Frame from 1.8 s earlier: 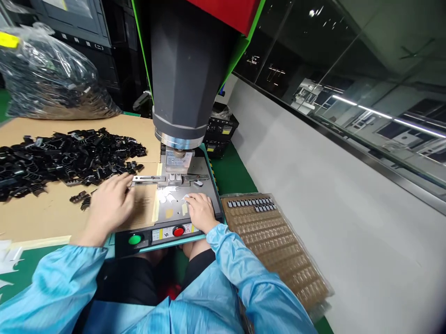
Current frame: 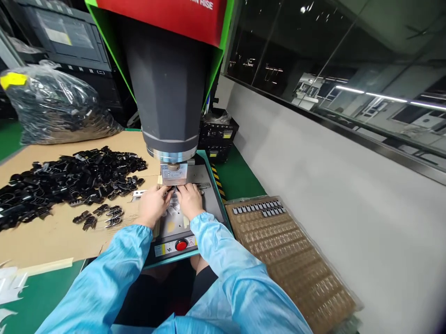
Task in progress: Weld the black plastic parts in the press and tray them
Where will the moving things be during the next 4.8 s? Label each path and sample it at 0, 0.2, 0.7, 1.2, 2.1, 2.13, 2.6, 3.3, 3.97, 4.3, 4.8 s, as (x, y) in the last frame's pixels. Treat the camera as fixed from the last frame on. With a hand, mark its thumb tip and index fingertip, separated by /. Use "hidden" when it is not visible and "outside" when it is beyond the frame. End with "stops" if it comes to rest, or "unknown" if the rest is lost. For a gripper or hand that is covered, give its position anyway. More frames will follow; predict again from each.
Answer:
black plastic part: (170, 189) (173, 190) (173, 189) (173, 189) (173, 189) (173, 189) (173, 189) (170, 202) (173, 228) (174, 228) (170, 230)
black plastic part: (176, 188) (178, 190) (179, 188) hidden hidden hidden (181, 189) (184, 198) (181, 227) (182, 228) (178, 230)
left hand: (172, 191)/(170, 189) (174, 192)/(171, 189) (145, 238)/(149, 217) (134, 250)/(144, 226) (141, 246)/(145, 226) (141, 246)/(145, 226) (167, 199)/(162, 189) (173, 208)/(169, 200) (176, 236)/(173, 225) (176, 237)/(173, 226) (174, 235)/(170, 226)
right hand: (177, 192)/(177, 186) (176, 195)/(177, 187) (210, 224)/(207, 207) (214, 230)/(210, 215) (202, 196)/(202, 192) (202, 196)/(202, 192) (180, 193)/(186, 182) (180, 203)/(182, 195) (177, 233)/(179, 220) stops

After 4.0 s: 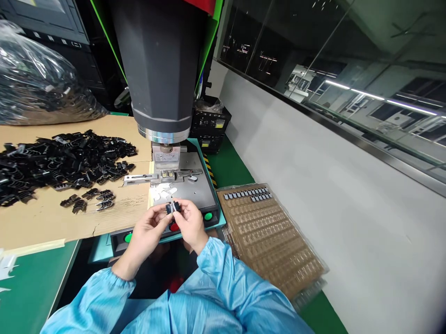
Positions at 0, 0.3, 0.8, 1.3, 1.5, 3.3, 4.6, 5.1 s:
left hand: (172, 215)/(168, 206) (171, 215)/(168, 207) (170, 213)/(165, 207) (161, 211)/(165, 204) (161, 211)/(167, 203) unknown
right hand: (172, 212)/(174, 201) (172, 213)/(175, 201) (172, 213)/(176, 201) (177, 209)/(176, 198) (177, 209)/(175, 200) (251, 204)/(252, 199) (248, 204)/(249, 199) (246, 205)/(245, 204)

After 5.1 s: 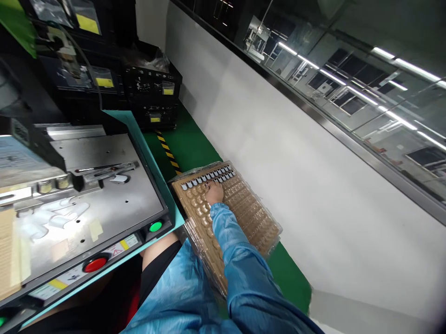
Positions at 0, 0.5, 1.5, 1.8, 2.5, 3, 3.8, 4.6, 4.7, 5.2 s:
black plastic part: hidden hidden hidden hidden outside outside outside (56, 183) (57, 182) (57, 179)
black plastic part: hidden hidden hidden hidden outside outside (1, 218) (64, 181) stops
small white piece: hidden hidden (17, 199) (53, 186) hidden hidden hidden hidden hidden hidden
small white piece: hidden hidden (88, 190) (73, 182) hidden hidden hidden hidden hidden hidden
right hand: (210, 188)/(210, 187) (133, 195)/(123, 191) (93, 192)/(95, 189) (82, 181)/(74, 174) (77, 193)/(64, 180) outside (23, 218)/(9, 210) (78, 189)/(64, 173) (79, 190)/(65, 173) (146, 208)/(134, 191)

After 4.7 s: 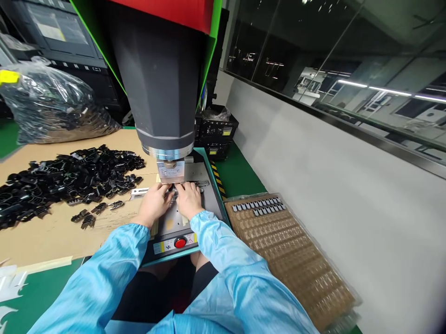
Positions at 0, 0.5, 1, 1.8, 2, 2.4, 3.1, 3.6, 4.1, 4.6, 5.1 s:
black plastic part: (171, 188) (170, 187) (170, 187) (170, 187) (170, 187) (170, 187) (170, 187) (170, 187) (170, 185) (171, 217) (170, 225)
black plastic part: (176, 188) (176, 187) (176, 187) (177, 187) (177, 187) (177, 187) (177, 187) (177, 187) (178, 186) (178, 215) (177, 223)
left hand: (173, 192)/(172, 186) (142, 236)/(141, 215) (137, 250)/(137, 223) (132, 249)/(137, 224) (133, 248)/(136, 224) (138, 245)/(137, 223) (140, 243)/(138, 222) (155, 208)/(151, 196) (175, 188)/(171, 185) (172, 225)/(169, 215) (171, 235)/(169, 223)
right hand: (179, 195)/(175, 184) (210, 217)/(205, 202) (177, 199)/(175, 184) (216, 233)/(208, 210) (214, 232)/(208, 210) (204, 211)/(200, 207) (203, 210)/(200, 207) (187, 195)/(188, 185) (175, 186)/(177, 184) (176, 223)/(177, 211) (174, 232)/(176, 219)

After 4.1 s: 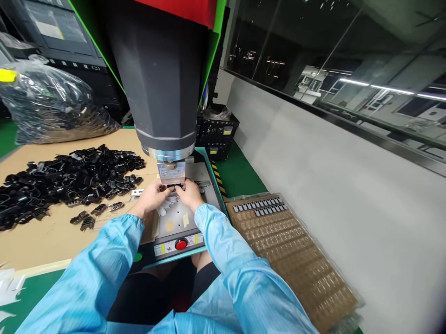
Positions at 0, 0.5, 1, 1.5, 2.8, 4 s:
black plastic part: (171, 186) (172, 219) (170, 227) (170, 229) (167, 236) (169, 236)
black plastic part: (178, 186) (179, 217) (177, 226) (177, 228) (180, 229) (188, 229)
left hand: (176, 189)/(172, 186) (173, 228)/(169, 217) (172, 237)/(169, 225) (172, 236)/(168, 227) (164, 236)/(169, 225) (166, 236)/(167, 227)
right hand: (176, 187)/(177, 185) (176, 225)/(178, 213) (175, 234)/(177, 221) (172, 236)/(177, 224) (179, 234)/(179, 220) (185, 235)/(183, 222)

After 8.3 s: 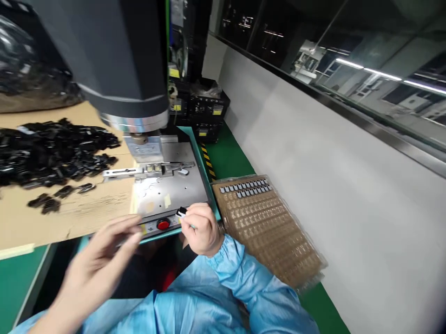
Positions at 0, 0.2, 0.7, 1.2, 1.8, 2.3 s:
black plastic part: (182, 212) (163, 226) (152, 233) (151, 233) (149, 230) (146, 234)
left hand: (137, 239)/(138, 222) (158, 237)/(162, 225) (147, 242)/(153, 235) (145, 242)/(152, 234) (147, 239)/(148, 225) (147, 242)/(145, 225)
right hand: (184, 218)/(182, 219) (167, 233)/(161, 237) (158, 238)/(146, 246) (156, 238)/(143, 244) (152, 238)/(154, 229) (154, 233)/(152, 229)

